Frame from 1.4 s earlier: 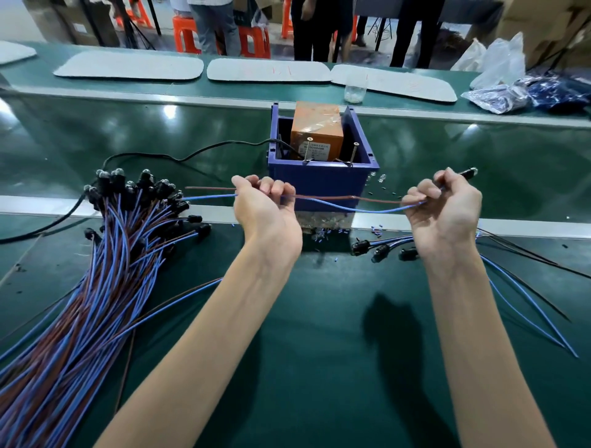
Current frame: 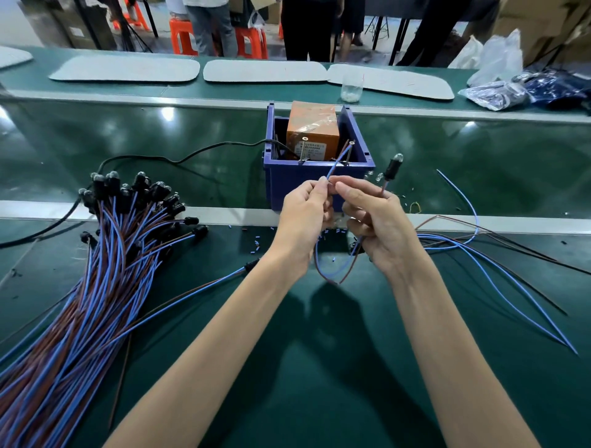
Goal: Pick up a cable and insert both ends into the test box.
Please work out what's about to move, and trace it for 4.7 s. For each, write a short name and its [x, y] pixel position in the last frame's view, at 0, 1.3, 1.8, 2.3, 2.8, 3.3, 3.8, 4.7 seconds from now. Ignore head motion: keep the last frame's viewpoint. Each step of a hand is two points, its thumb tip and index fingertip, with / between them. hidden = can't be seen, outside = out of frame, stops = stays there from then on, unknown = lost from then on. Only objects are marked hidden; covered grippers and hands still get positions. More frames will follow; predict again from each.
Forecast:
blue and brown cable with bulb: [334, 279] [347, 246] [344, 252] [344, 253] [343, 253] [344, 250] [345, 250] [346, 263]
left hand: [324, 179]/[338, 193] [276, 174]/[281, 174] [289, 181]/[284, 161] [286, 185]/[291, 168] [277, 189]/[291, 173] [269, 189]/[287, 175] [268, 189]/[289, 176] [290, 192]/[313, 182]
right hand: [334, 188]/[327, 182] [382, 178]/[377, 174] [373, 184]/[366, 172] [368, 187]/[361, 174] [366, 186]/[359, 175] [371, 187]/[362, 175] [368, 189]/[360, 177] [355, 187]/[343, 176]

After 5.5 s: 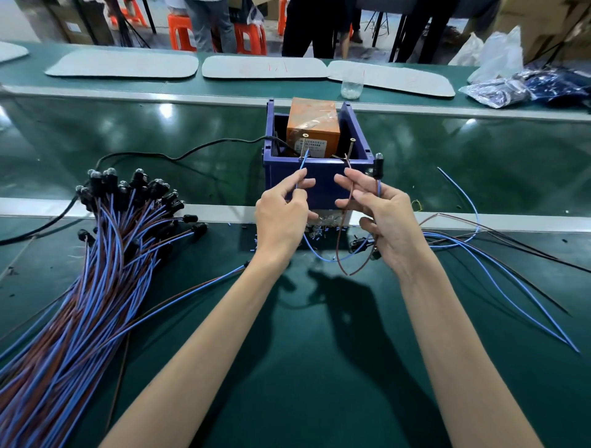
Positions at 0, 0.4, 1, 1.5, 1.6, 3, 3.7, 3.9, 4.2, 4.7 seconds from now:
blue and brown cable with bulb: [342, 260] [343, 257] [344, 250] [346, 245] [346, 243] [346, 246] [346, 254] stops
left hand: [296, 191]/[306, 167] [291, 189]/[303, 169] [283, 183]/[299, 166] [275, 180]/[287, 162] [273, 180]/[283, 161] [271, 180]/[281, 162] [285, 182]/[294, 167] [287, 184]/[298, 169] stops
right hand: [353, 192]/[343, 169] [362, 182]/[354, 167] [372, 183]/[365, 169] [376, 182]/[370, 166] [377, 182]/[372, 165] [374, 187]/[369, 169] [368, 186]/[361, 171] [368, 188]/[359, 171] [368, 189]/[357, 174] [368, 190]/[358, 177]

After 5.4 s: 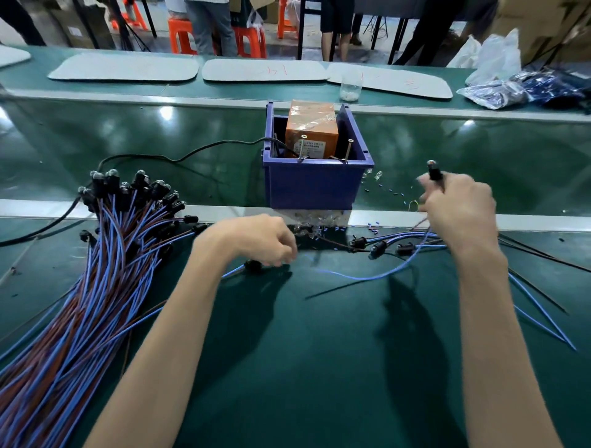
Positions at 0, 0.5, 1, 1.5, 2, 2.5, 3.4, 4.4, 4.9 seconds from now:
blue and brown cable with bulb: [399, 268] [468, 224] stops
blue and brown cable with bulb: [159, 309] [202, 289] [241, 268] [337, 209] [345, 255] [331, 271] [338, 247] stops
left hand: [283, 252]/[297, 262] [242, 275]/[238, 266] [339, 197]/[335, 187] [270, 189]/[300, 185] [331, 163]/[333, 200] [341, 179]/[352, 214] [284, 165]/[277, 137] [270, 177]/[278, 159] [275, 174]/[286, 161]
right hand: [425, 182]/[418, 187] [406, 237]/[393, 235] [337, 176]/[326, 189] [419, 131]/[415, 162] [385, 143]/[369, 156] [339, 174]/[335, 177] [382, 170]/[376, 158] [371, 184]/[364, 167] [370, 185]/[362, 168]

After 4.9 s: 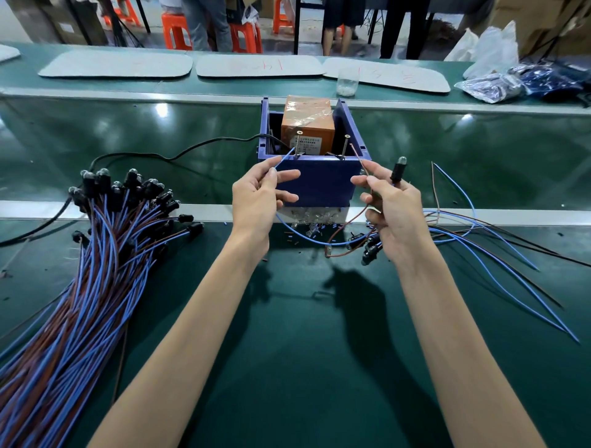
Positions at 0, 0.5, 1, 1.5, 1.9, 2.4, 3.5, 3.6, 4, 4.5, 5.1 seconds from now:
blue and brown cable with bulb: [332, 245] [333, 246] [333, 245] [333, 245] [333, 245] [334, 245] [447, 216] [460, 223] [463, 223] hidden hidden
blue and brown cable with bulb: hidden hidden hidden hidden hidden hidden hidden hidden [135, 270] [186, 259] [216, 254]
left hand: [271, 172]/[282, 158] [269, 173]/[284, 161] [266, 174]/[283, 163] [266, 174]/[285, 162] [267, 175]/[285, 162] [271, 177]/[290, 165] [218, 223]/[212, 206] [212, 236]/[197, 218] [210, 233]/[210, 229] [296, 212]/[299, 201] [343, 186]/[344, 172]
right hand: [368, 181]/[359, 164] [366, 184]/[356, 167] [366, 184]/[356, 168] [368, 185]/[357, 168] [369, 184]/[358, 168] [367, 185]/[355, 171] [405, 226]/[398, 208] [401, 238]/[390, 220] [377, 230]/[378, 208] [337, 217]/[329, 194] [325, 194]/[319, 180]

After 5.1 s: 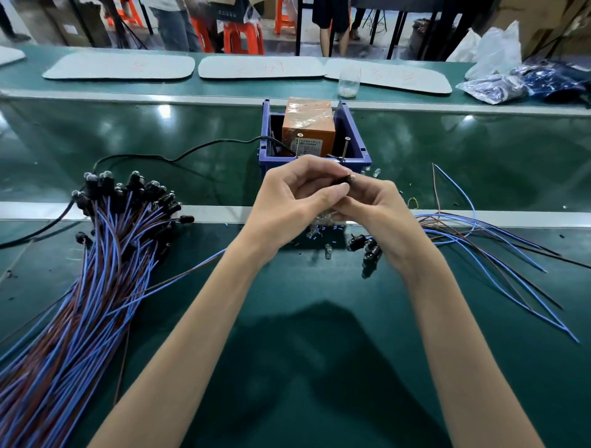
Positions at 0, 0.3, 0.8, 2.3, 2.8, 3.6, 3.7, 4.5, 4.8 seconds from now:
blue and brown cable with bulb: [217, 256] [235, 234] [333, 178] [341, 285] [336, 270] [351, 243] [351, 244] [351, 251] [351, 251]
left hand: [342, 189]/[344, 175] [334, 172]/[348, 175] [257, 177]/[285, 180] [331, 172]/[335, 172] [289, 161]/[302, 165] [268, 170]/[272, 157] [273, 172]/[270, 155] [270, 179]/[286, 165] [271, 180]/[289, 167]
right hand: [326, 197]/[319, 183] [328, 190]/[319, 185] [414, 154]/[413, 161] [321, 203]/[319, 199] [344, 183]/[339, 174] [380, 174]/[374, 157] [380, 176]/[375, 157] [369, 183]/[358, 167] [371, 183]/[358, 169]

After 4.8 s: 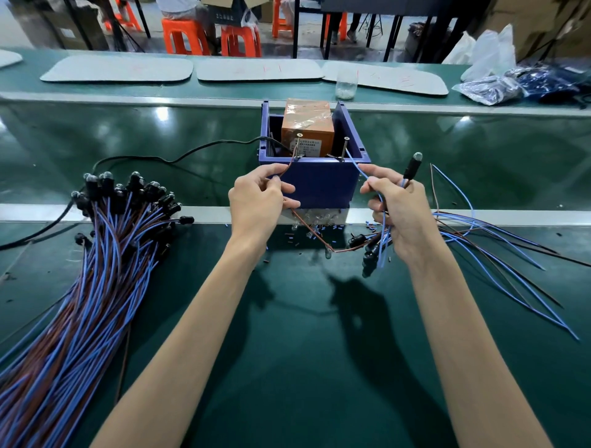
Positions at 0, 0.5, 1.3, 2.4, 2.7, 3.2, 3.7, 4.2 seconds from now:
blue and brown cable with bulb: [351, 249] [351, 252] [350, 254] [351, 253] [351, 253] [359, 255] [498, 94] [466, 245]
left hand: [271, 180]/[289, 167] [274, 181]/[293, 169] [280, 178]/[291, 166] [280, 182]/[297, 171] [280, 182]/[297, 171] [311, 258]/[329, 274] [244, 219]/[251, 209] [211, 222]/[197, 221]
right hand: [370, 182]/[358, 168] [369, 182]/[353, 171] [363, 183]/[353, 163] [365, 188]/[348, 173] [367, 187]/[352, 172] [410, 149]/[391, 195] [433, 143]/[437, 126] [391, 231]/[375, 217]

